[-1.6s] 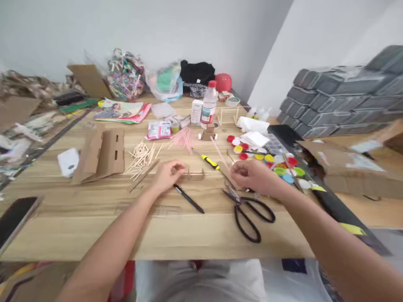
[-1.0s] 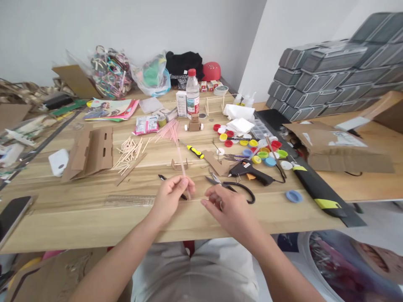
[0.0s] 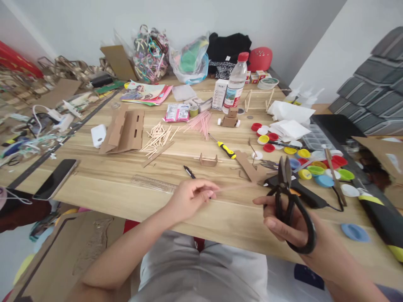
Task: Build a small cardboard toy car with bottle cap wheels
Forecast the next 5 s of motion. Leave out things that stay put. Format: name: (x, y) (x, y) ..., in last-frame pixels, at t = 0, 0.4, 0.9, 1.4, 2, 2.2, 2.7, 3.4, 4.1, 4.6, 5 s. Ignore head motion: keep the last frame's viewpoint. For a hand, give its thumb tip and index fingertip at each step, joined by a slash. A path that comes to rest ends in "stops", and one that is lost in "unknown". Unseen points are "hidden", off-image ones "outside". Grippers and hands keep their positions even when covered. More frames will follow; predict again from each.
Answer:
black-handled scissors: (290, 204) (270, 194) (258, 178) (250, 167) (247, 169) (247, 169) (246, 169) (248, 168) (279, 212) (292, 207) (282, 207)
pink plastic straw: (234, 188) (232, 197) (223, 173) (223, 166) (225, 166) (226, 166) (226, 167) (227, 167) (262, 168) (288, 173) (264, 178)
left hand: (215, 191)/(218, 191) (207, 192)/(222, 196) (192, 168)/(199, 170) (198, 159)/(202, 159) (203, 161)/(206, 161) (204, 162)/(207, 161) (209, 162)/(209, 162) (211, 163)/(211, 166) (259, 168)/(255, 172) (262, 176)/(268, 180) (260, 177)/(262, 182)
right hand: (257, 211)/(253, 206) (237, 195)/(245, 204) unknown

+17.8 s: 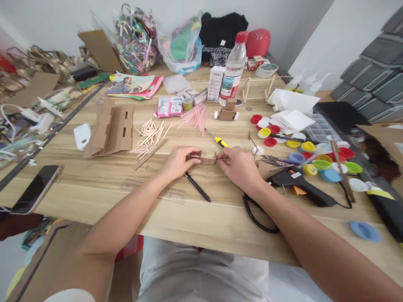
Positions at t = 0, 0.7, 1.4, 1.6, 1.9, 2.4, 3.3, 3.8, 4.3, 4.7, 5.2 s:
folded cardboard chassis with stick axle: (208, 159) (208, 159) (208, 158) (207, 158) (206, 158) (207, 157) (196, 147) (200, 148) (203, 149) (204, 152) (205, 158)
left hand: (200, 162)/(202, 155) (200, 163)/(202, 156) (198, 159)/(200, 157) (198, 159)/(200, 157) (195, 157)/(198, 159) (195, 160)/(195, 162) (187, 151)/(185, 157) (190, 154)/(189, 158) (191, 152)/(191, 156) (193, 152)/(192, 155) (194, 157)/(195, 159)
right hand: (219, 160)/(214, 162) (219, 160)/(213, 162) (217, 159)/(213, 161) (218, 160)/(213, 162) (217, 159)/(212, 162) (218, 152)/(210, 155) (209, 158)/(192, 147) (210, 144)/(207, 143) (215, 143)/(206, 141) (214, 147)/(208, 150) (215, 156)/(210, 159)

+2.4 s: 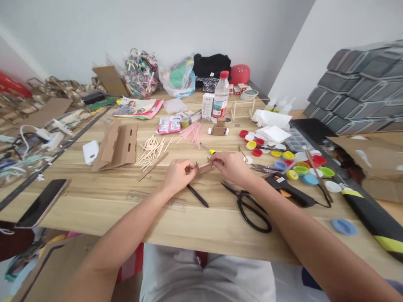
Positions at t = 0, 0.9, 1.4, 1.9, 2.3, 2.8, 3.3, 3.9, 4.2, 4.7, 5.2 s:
folded cardboard chassis with stick axle: (204, 167) (194, 158) (197, 159) (199, 160) (201, 162) (201, 168) stops
left hand: (193, 170)/(194, 173) (186, 162)/(184, 168) (188, 165)/(187, 169) (189, 164)/(190, 167) (192, 163)/(190, 166) (192, 168)/(193, 170) (192, 167)/(194, 170) (193, 167)/(194, 170) (193, 167)/(194, 170) (191, 168)/(193, 171) (190, 168)/(192, 170)
right hand: (214, 163)/(206, 166) (206, 169)/(190, 159) (205, 156)/(203, 155) (210, 155)/(202, 154) (209, 158)/(204, 161) (211, 167)/(207, 170) stops

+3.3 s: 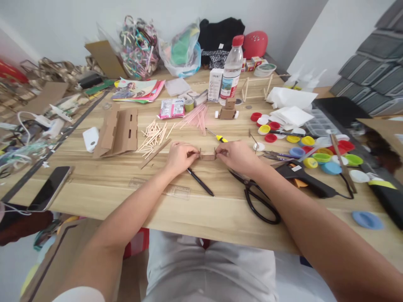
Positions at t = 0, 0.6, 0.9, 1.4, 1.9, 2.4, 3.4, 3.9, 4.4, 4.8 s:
left hand: (197, 154)/(199, 157) (198, 155)/(199, 157) (198, 155)/(199, 157) (196, 155)/(198, 158) (194, 155)/(197, 158) (194, 155)/(196, 155) (189, 153)/(187, 157) unknown
right hand: (219, 155)/(213, 158) (219, 154)/(214, 159) (220, 155)/(214, 159) (218, 155)/(212, 159) (218, 154)/(212, 158) (218, 154)/(213, 159) (230, 154)/(224, 155) (242, 210)/(232, 214) (253, 209)/(240, 212) (259, 168)/(258, 170)

